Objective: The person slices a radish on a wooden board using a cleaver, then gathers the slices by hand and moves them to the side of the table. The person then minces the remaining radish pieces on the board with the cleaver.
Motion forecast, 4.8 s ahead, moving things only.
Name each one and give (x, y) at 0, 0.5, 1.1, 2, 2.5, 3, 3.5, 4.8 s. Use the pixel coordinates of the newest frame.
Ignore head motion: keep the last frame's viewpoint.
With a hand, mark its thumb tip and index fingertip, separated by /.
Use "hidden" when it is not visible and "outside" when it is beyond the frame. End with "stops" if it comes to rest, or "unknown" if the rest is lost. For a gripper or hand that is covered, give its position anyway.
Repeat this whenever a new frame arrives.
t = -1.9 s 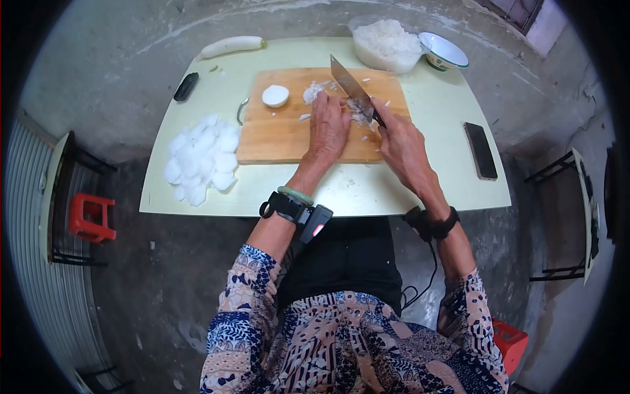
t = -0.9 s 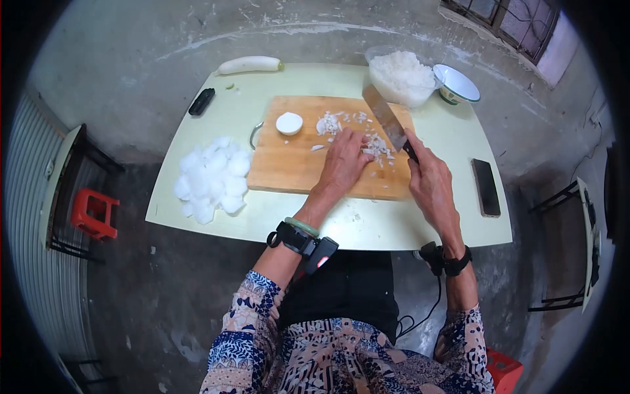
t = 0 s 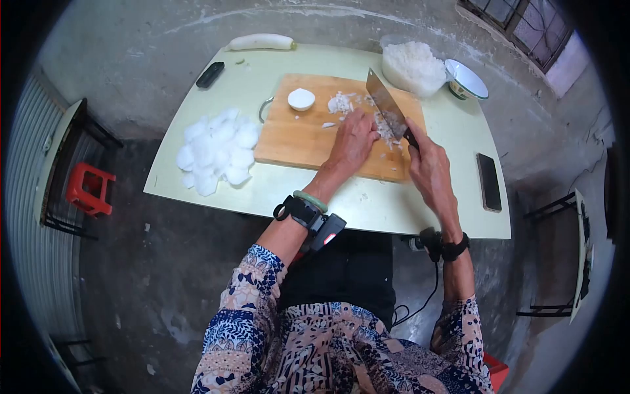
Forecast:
steel cleaver with black handle: (389, 107) (382, 106) (381, 105) (418, 116) (416, 119) (411, 112) (426, 141) (433, 144)
bunch of chopped white radish bits: (384, 129) (383, 127) (377, 129) (392, 134) (397, 137) (394, 135) stops
left hand: (376, 134)/(371, 130) (374, 133)/(369, 128) (366, 118)/(365, 115) (390, 139)/(384, 125) (399, 154)/(396, 123) (413, 133)/(410, 101) (386, 103)/(377, 77) (351, 135)/(366, 121)
right hand: (414, 149)/(411, 119) (407, 153)/(405, 122) (404, 152)/(399, 120) (435, 156)/(435, 128) (428, 159)/(428, 131) (426, 162)/(429, 135) (450, 191)/(451, 164) (449, 188)/(452, 164)

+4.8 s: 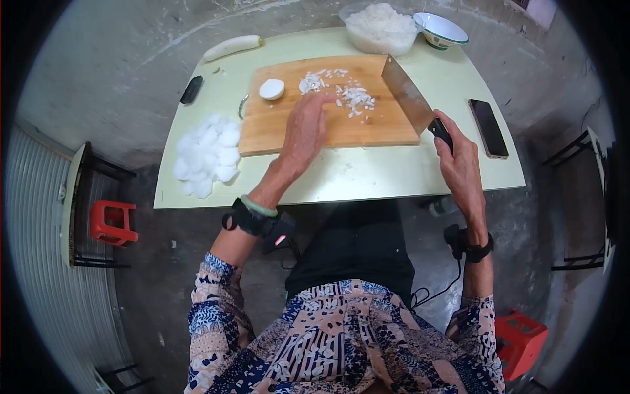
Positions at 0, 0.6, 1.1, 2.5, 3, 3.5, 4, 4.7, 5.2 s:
steel cleaver with black handle: (411, 97) (406, 95) (405, 93) (380, 86) (369, 83) (364, 81) (362, 83) (355, 79) (357, 76)
left hand: (321, 110)/(333, 92) (366, 86)/(359, 71) (382, 106)/(379, 88) (362, 110)/(358, 87) (359, 101)/(353, 89) (354, 98)/(348, 92) (355, 98)/(348, 91) (352, 96)/(345, 91) (349, 97)/(342, 95)
right hand: (440, 142)/(438, 115) (433, 141)/(430, 110) (432, 141)/(429, 107) (414, 133)/(405, 95) (407, 128)/(394, 92) (401, 125)/(389, 91) (398, 122)/(409, 124) (388, 116)/(399, 116) (389, 114)/(399, 112)

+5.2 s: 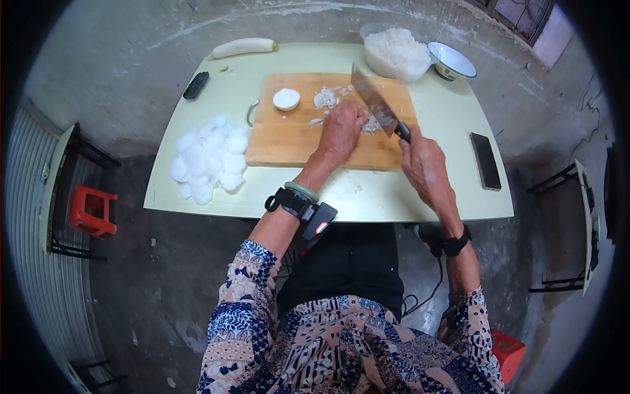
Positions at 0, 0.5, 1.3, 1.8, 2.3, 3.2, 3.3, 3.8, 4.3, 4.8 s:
steel cleaver with black handle: (377, 102) (378, 106) (369, 105) (369, 105) (366, 105) (363, 106) (364, 106) (368, 106) (360, 107) (361, 109)
right hand: (402, 142)/(411, 141) (405, 143)/(414, 142) (396, 141)/(405, 139) (396, 144)/(405, 141) (395, 144)/(405, 142) (396, 142)/(404, 142) (392, 142)/(401, 141) (398, 142)/(405, 141) (390, 142)/(398, 140) (389, 144)/(398, 142)

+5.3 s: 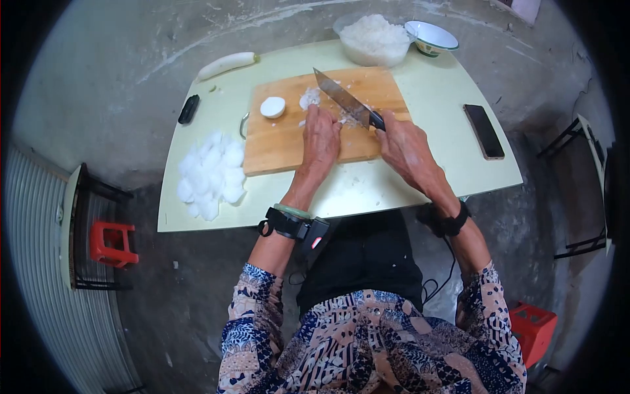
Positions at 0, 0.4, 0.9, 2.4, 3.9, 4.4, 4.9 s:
left hand: (336, 124)/(332, 121) (341, 122)/(337, 118) (335, 118)/(331, 114) (349, 122)/(341, 106) (336, 118)/(334, 115) (331, 116)/(329, 107) (335, 121)/(330, 112)

